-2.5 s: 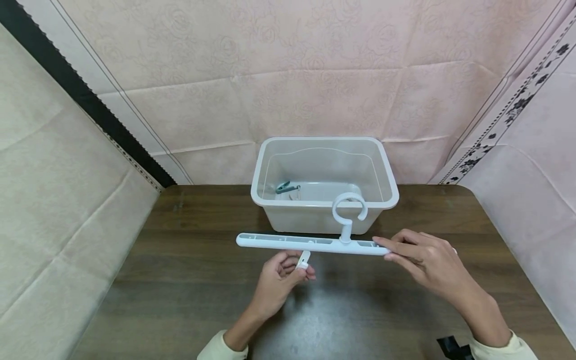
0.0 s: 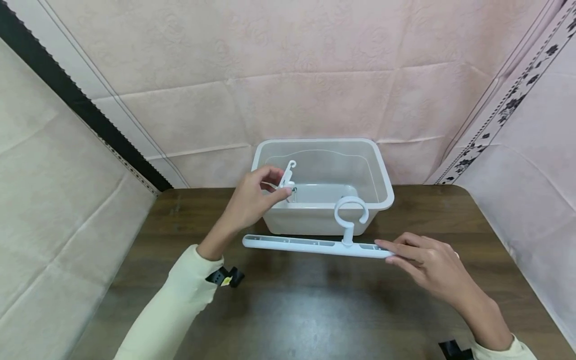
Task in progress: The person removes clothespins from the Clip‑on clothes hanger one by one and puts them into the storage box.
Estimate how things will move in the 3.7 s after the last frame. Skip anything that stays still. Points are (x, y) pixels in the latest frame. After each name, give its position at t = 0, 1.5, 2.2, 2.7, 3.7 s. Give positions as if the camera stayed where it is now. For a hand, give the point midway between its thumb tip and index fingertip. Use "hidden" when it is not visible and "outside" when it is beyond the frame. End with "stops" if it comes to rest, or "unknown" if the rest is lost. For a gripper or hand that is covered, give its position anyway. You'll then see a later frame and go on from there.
white plastic clip-on hanger: (347, 249) (346, 249) (340, 257) (329, 272) (321, 287)
left hand: (287, 185) (287, 178) (288, 205) (289, 236) (282, 234)
right hand: (380, 253) (379, 254) (372, 262) (365, 276) (350, 290)

